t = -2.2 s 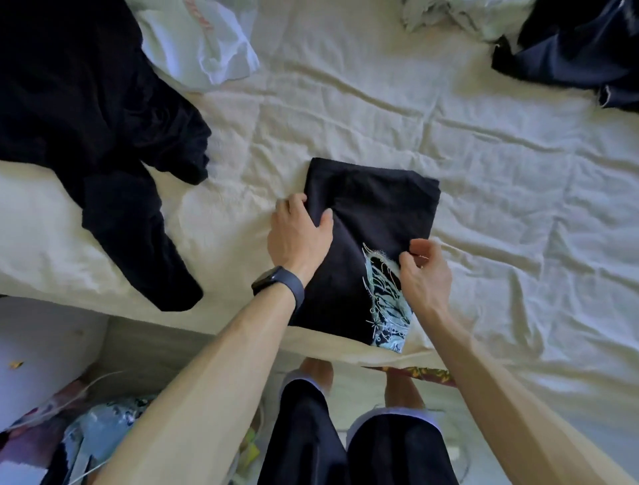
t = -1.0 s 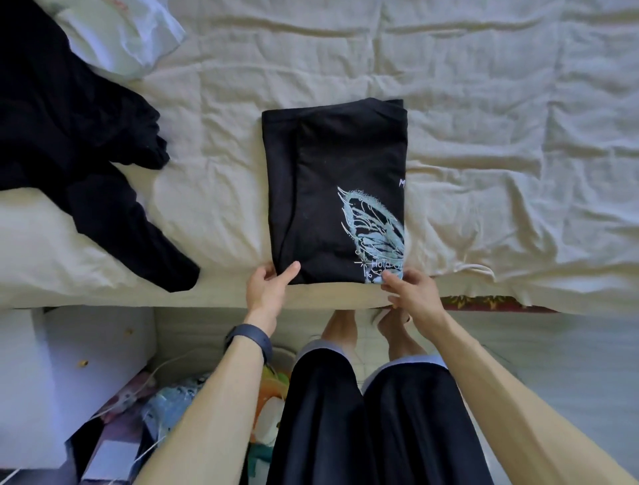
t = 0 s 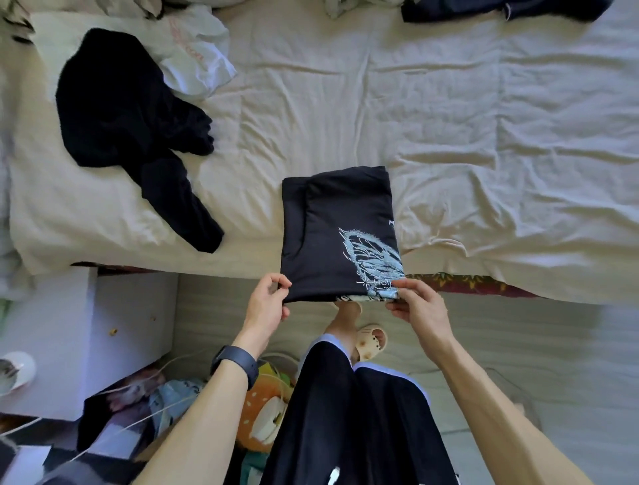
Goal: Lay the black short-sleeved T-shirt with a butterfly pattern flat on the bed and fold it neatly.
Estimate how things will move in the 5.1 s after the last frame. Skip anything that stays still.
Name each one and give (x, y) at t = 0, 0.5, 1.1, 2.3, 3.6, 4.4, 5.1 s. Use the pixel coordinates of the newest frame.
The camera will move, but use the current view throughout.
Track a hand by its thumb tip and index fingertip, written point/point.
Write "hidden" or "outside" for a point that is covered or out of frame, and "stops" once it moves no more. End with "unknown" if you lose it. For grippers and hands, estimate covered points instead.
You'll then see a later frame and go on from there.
black butterfly-print T-shirt: (339, 236) (337, 211) (334, 201) (335, 202) (407, 225) (634, 283) outside
left hand: (281, 291)/(290, 285) (290, 220)/(292, 222) (285, 172)/(285, 184) (294, 195)/(277, 198) (374, 201)/(369, 197) (631, 225)/(622, 200) unknown
right hand: (399, 297)/(391, 286) (393, 209)/(392, 218) (380, 159)/(381, 170) (370, 189)/(393, 189) (450, 237)/(458, 228) outside unknown

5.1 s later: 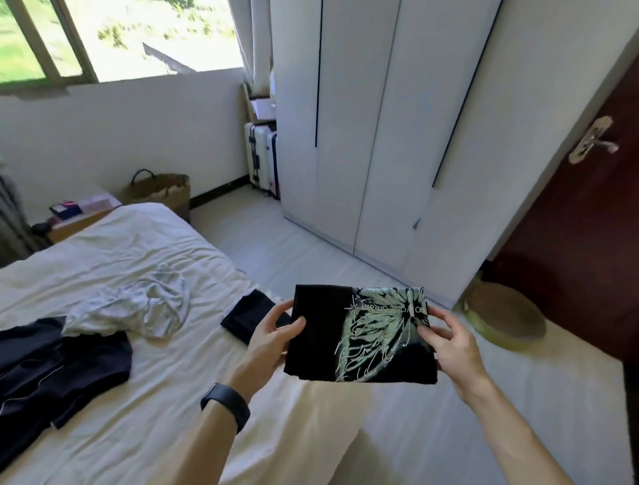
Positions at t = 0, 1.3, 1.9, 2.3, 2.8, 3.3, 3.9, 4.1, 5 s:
black butterfly-print T-shirt: (360, 335) (324, 270) (265, 298) (257, 315) (259, 317) (262, 309) (261, 302) stops
left hand: (306, 319)/(304, 302) (309, 301)/(299, 301) (275, 325)/(270, 335) (273, 339)/(269, 342) (270, 333)/(281, 355) (272, 325)/(279, 340) (267, 313)/(251, 330) (271, 316)/(258, 340) (354, 449)/(322, 475)
right hand: (419, 326)/(421, 308) (326, 247)/(321, 245) (246, 281)/(240, 281) (233, 304)/(231, 306) (242, 306)/(236, 303) (244, 297)/(240, 298) (251, 317)/(234, 320) (247, 314)/(230, 315) (335, 346)/(315, 357)

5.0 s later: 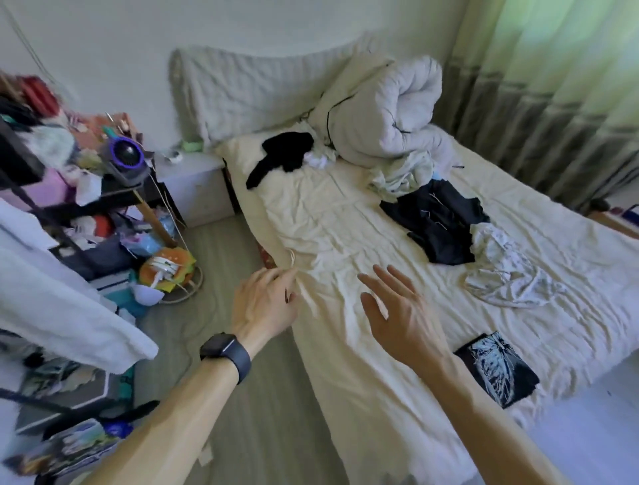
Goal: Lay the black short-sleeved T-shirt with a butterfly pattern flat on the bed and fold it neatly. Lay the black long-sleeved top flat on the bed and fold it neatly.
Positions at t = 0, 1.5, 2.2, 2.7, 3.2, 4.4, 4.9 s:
black long-sleeved top: (283, 153) (283, 153) (283, 153) (283, 153) (283, 142) (315, 69) (325, 65)
left hand: (292, 289)/(291, 264) (199, 80)/(203, 71) (248, 117)/(254, 117) (274, 148)/(285, 143) (278, 136)/(280, 138) (330, 29)/(333, 26) (322, 54)/(343, 50)
right hand: (363, 293)/(360, 274) (233, 82)/(235, 77) (268, 116)/(271, 116) (277, 168)/(286, 169) (275, 160)/(285, 168) outside outside

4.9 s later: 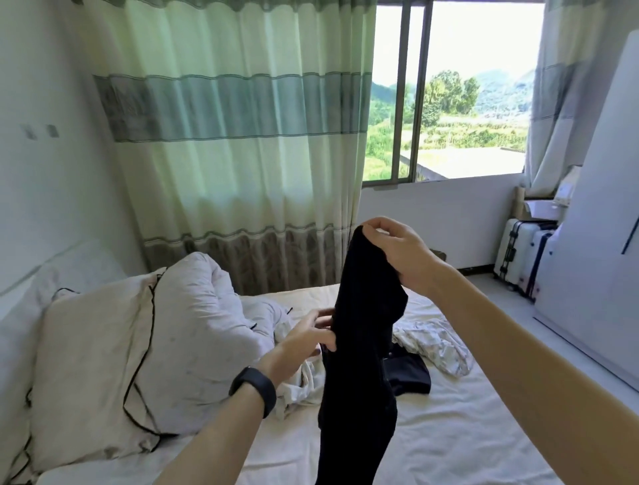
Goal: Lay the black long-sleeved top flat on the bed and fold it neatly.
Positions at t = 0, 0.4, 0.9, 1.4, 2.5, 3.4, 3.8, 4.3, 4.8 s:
black long-sleeved top: (359, 350) (374, 351) (320, 319) (334, 342) (284, 371) (406, 433) (379, 403) (315, 384) (332, 407)
left hand: (338, 342)/(337, 313) (326, 336)/(311, 342) (307, 273)/(305, 280) (299, 229)/(299, 233) (287, 276)/(290, 281) (402, 386)/(390, 384) (350, 328)/(352, 330) (272, 284)/(269, 294) (270, 338)/(260, 337)
right hand: (360, 227)/(357, 237) (387, 240)/(382, 251) (416, 251)/(414, 260) (367, 303)/(373, 303) (311, 377)/(314, 366) (390, 318)/(401, 335) (428, 344)/(426, 333) (422, 337)/(422, 335) (381, 318)/(387, 333)

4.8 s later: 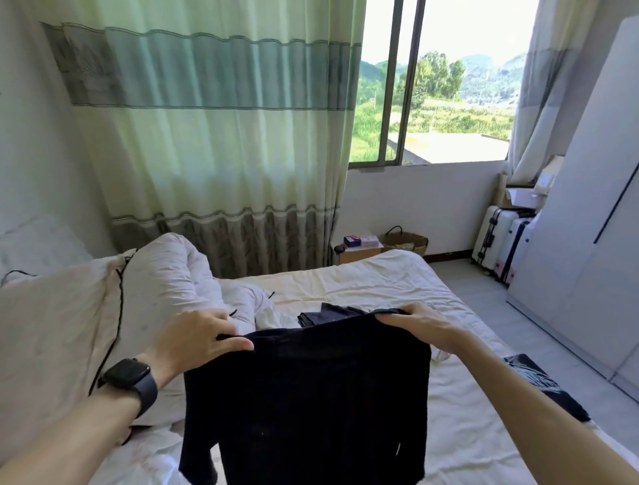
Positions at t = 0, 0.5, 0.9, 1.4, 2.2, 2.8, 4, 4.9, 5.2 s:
black long-sleeved top: (319, 410) (299, 440) (267, 435) (289, 429) outside outside outside outside outside
left hand: (252, 342)/(240, 336) (231, 347)/(234, 349) (185, 370)/(184, 371) (183, 358)/(186, 373) outside (257, 471)/outside (249, 403)/(251, 404) outside outside
right hand: (374, 314)/(381, 330) (372, 354)/(386, 353) (387, 351)/(387, 349) (421, 336)/(422, 345) outside (432, 414)/(441, 424) (356, 383)/(357, 386) outside outside

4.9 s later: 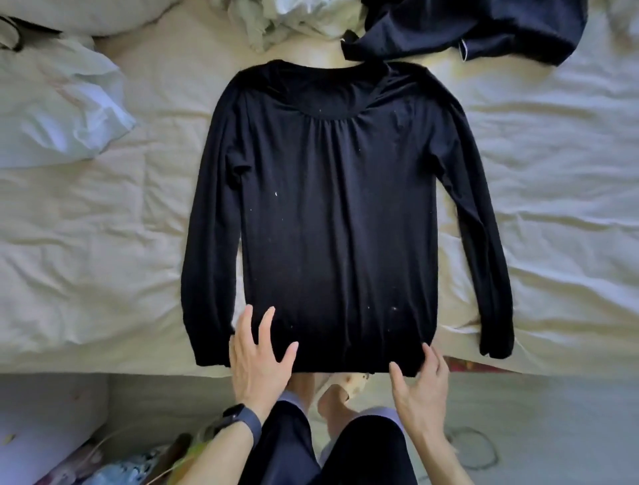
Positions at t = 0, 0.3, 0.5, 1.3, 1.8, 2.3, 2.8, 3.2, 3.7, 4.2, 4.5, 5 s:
black long-sleeved top: (339, 225) (341, 233) (342, 237) (344, 230) (343, 237) (343, 237) (345, 241) (343, 244) (340, 246) (340, 246) (340, 246) (339, 235)
left hand: (295, 351)/(271, 316) (283, 363)/(259, 350) (260, 362)/(254, 361) (291, 385)/(267, 364) (253, 390)/(249, 390) (242, 399)/(239, 381) (218, 421)/(216, 406) (235, 420)/(247, 395) (286, 353)/(283, 326) (276, 136)/(273, 110) (271, 94)/(267, 85) (265, 72)/(264, 72)
right hand: (392, 368)/(421, 350) (411, 357)/(415, 365) (439, 365)/(440, 376) (385, 385)/(402, 369) (407, 395)/(415, 398) (447, 387)/(453, 378) (448, 399)/(452, 389) (455, 423)/(443, 396) (414, 365)/(417, 340) (393, 145)/(395, 128) (389, 88)/(392, 77) (389, 59)/(393, 67)

